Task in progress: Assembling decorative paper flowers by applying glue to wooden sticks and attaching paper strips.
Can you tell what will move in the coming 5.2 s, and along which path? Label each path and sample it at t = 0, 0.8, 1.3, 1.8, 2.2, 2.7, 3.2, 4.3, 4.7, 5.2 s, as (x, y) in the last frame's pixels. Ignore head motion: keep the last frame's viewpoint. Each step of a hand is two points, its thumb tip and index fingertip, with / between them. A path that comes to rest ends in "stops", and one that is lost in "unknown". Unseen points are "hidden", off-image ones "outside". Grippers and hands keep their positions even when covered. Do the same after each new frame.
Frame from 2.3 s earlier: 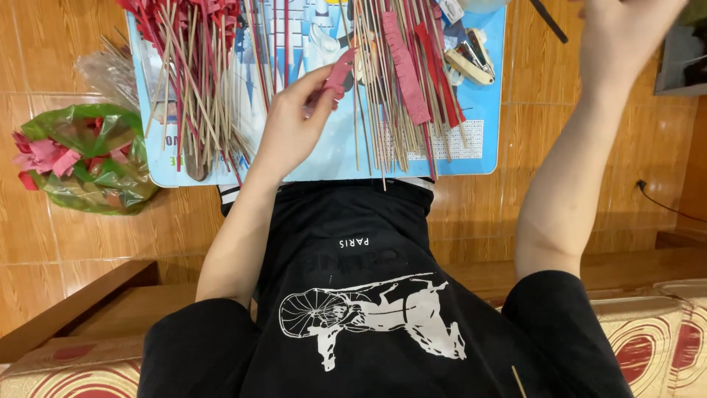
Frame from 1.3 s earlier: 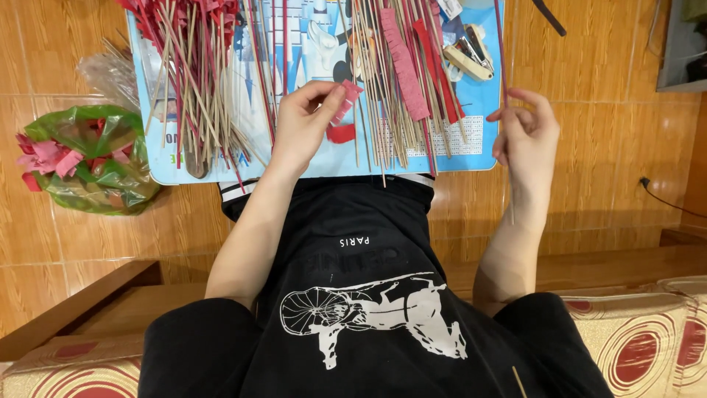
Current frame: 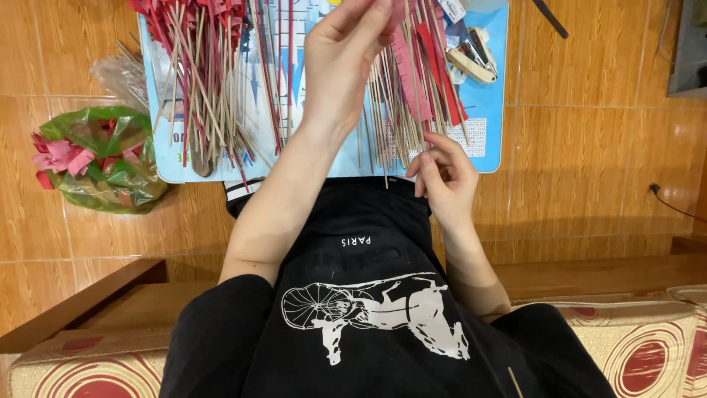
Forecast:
pink and red fringed paper strip: (395, 15) (410, 24) (417, 33) (409, 51) (415, 58) (424, 67) (425, 72) (428, 79) (430, 79) (416, 73)
thin red and tan wooden stick: (419, 88) (420, 84) (416, 84) (408, 99) (408, 95) (416, 95) (415, 96) (426, 96) (424, 94) (410, 95)
left hand: (374, 7)/outside (380, 14)/outside (377, 23)/(394, 4) (377, 41)/(389, 22) (385, 39)/(391, 23) (389, 40)/(402, 21) (387, 32)/(397, 19) (389, 39)/(399, 27) (392, 39)/(407, 21) (399, 40)/(405, 31)
right hand: (424, 156)/(424, 135) (421, 159)/(424, 137) (428, 159)/(429, 138) (428, 168)/(425, 149) (424, 161)/(423, 143) (428, 154)/(427, 138) (427, 151)/(433, 144) (437, 140)/(443, 136) (437, 143)/(441, 138) (421, 152)/(419, 144)

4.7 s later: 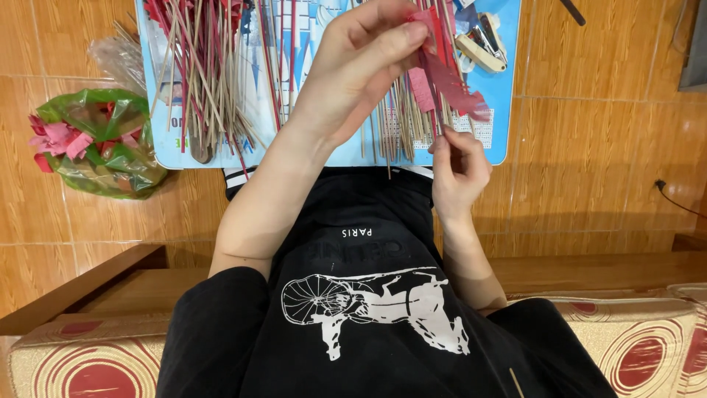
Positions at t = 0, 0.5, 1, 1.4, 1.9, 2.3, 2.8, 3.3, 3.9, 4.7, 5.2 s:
pink and red fringed paper strip: (444, 73) (429, 67) (443, 68) (441, 69) (438, 64) (438, 64) (435, 68) (445, 76) (447, 73) (439, 80) (447, 83)
thin red and tan wooden stick: (434, 88) (421, 89) (426, 87) (425, 91) (422, 97) (423, 108) (422, 105) (426, 118) (431, 121) (426, 120) (433, 120)
left hand: (407, 30)/(423, 11) (414, 31)/(420, 22) (416, 32)/(424, 11) (415, 30)/(423, 7) (415, 28)/(426, 11) (421, 37)/(434, 25) (425, 37)/(435, 26) (423, 47)/(440, 40) (432, 62)/(447, 55) (427, 58)/(434, 46) (433, 83)/(443, 74)
right hand: (444, 139)/(449, 134) (428, 148)/(426, 140) (431, 143)/(428, 134) (428, 141)/(420, 133) (425, 139)/(417, 130) (426, 139)/(415, 133) (424, 140)/(405, 135) (424, 136)/(410, 136) (432, 138)/(412, 138) (430, 129)/(414, 122) (442, 124)/(420, 121)

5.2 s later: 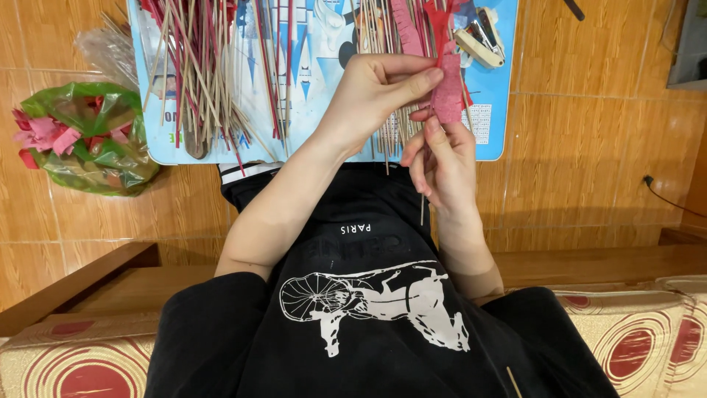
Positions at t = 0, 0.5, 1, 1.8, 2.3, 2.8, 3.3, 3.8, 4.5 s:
pink and red fringed paper strip: (445, 77) (422, 48) (381, 18) (424, 26) (415, 24) (415, 18) (426, 20) (436, 27) (430, 30)
thin red and tan wooden stick: (431, 115) (418, 95) (415, 93) (436, 84) (431, 77) (438, 65) (432, 63) (432, 72) (429, 80)
long dark-handled glue brush: (573, 7) (573, 7) (572, 33) (569, 73) (596, 41) (629, 3) stops
left hand: (432, 77)/(441, 68) (409, 48)/(415, 38) (393, 45)/(400, 43) (403, 13)/(409, 16) (389, 7)/(395, 7) (383, 4)/(391, 1) (402, 21)/(421, 10) (422, 39)/(434, 22) (414, 40)/(434, 29)
right hand: (440, 119)/(417, 116) (494, 41)/(482, 39) outside/(674, 4) (652, 76)/(621, 81) (685, 6)/(650, 11) (450, 93)/(453, 63) (439, 83)/(435, 82) (428, 106)/(422, 98) (433, 113)/(430, 99)

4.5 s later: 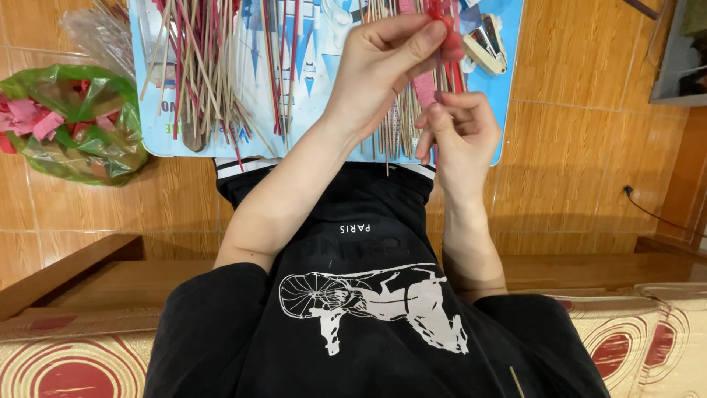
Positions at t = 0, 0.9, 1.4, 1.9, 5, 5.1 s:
pink and red fringed paper strip: (444, 24) (397, 6) (156, 19) hidden hidden hidden
thin red and tan wooden stick: (437, 75) (404, 94) (189, 67) hidden hidden hidden
pink and red fringed paper strip: (424, 84) (424, 84) (424, 84) (424, 84) (415, 18) (417, 23)
left hand: (428, 34)/(448, 24) (386, 67)/(406, 59) (191, 28)/(179, 20) (279, 41)/(267, 21) outside (381, 11)/outside
right hand: (438, 109)/(435, 95) (417, 128)/(404, 148) (404, 103)/(388, 99) (370, 97)/(377, 84) (400, 55)/(412, 47) (415, 45)/(429, 33)

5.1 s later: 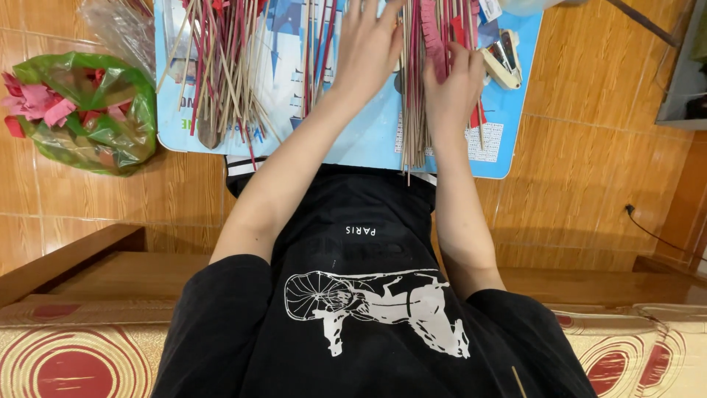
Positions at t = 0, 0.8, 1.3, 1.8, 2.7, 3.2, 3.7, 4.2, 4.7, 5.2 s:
pink and red fringed paper strip: (435, 44) (415, 73) (369, 66) (362, 128) (389, 116) (386, 105) (378, 109) (378, 122) (435, 97) (422, 108)
thin red and tan wooden stick: hidden hidden hidden hidden hidden hidden hidden (550, 43) (470, 77) (441, 69)
left hand: (396, 27)/outside (410, 64)/(406, 66) (392, 76)/(380, 48) (371, 75)/(371, 60) (381, 98)/(386, 90) (376, 97)/(376, 85) (373, 95)/(375, 85) (375, 94)/(372, 91) (423, 109)/(421, 97) (422, 119)/(428, 87)
right hand: (429, 61)/(443, 49) (412, 103)/(418, 93) (398, 109)/(397, 85) (409, 63)/(429, 61) (447, 49)/(452, 56) unknown

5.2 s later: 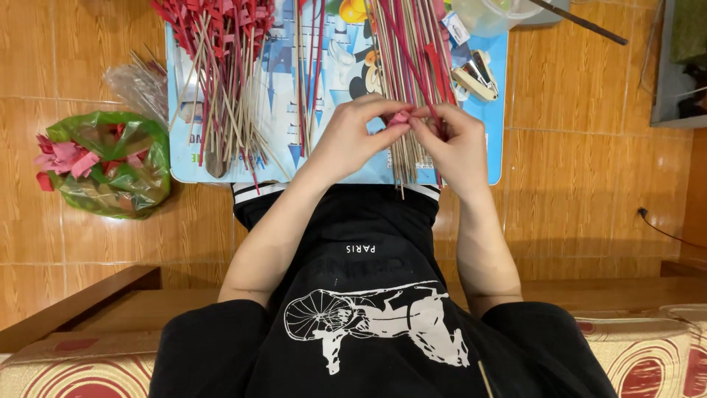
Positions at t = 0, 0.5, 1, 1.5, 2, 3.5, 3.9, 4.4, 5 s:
pink and red fringed paper strip: (400, 118) (351, 96) (347, 90) (353, 94) (356, 94) (362, 46) (359, 48) (370, 60) (369, 65)
thin red and tan wooden stick: (418, 83) (376, 99) (384, 106) (384, 109) (392, 112) (398, 107) (384, 113) (379, 116) (379, 117)
left hand: (404, 129)/(406, 100) (346, 64)/(353, 59) (338, 53)/(348, 45) (349, 54)/(355, 45) (353, 52)/(359, 46) (341, 43)/(344, 33) (341, 39)/(338, 19) (341, 36)/(342, 21) (344, 33)/(349, 27)
right hand: (412, 122)/(415, 116) (410, 151)/(400, 144) (413, 155)/(403, 151) (406, 163)/(393, 162) (413, 164)/(402, 159) (421, 153)/(427, 138) (407, 159)/(410, 143) (396, 162)/(399, 148) (400, 155)/(394, 147)

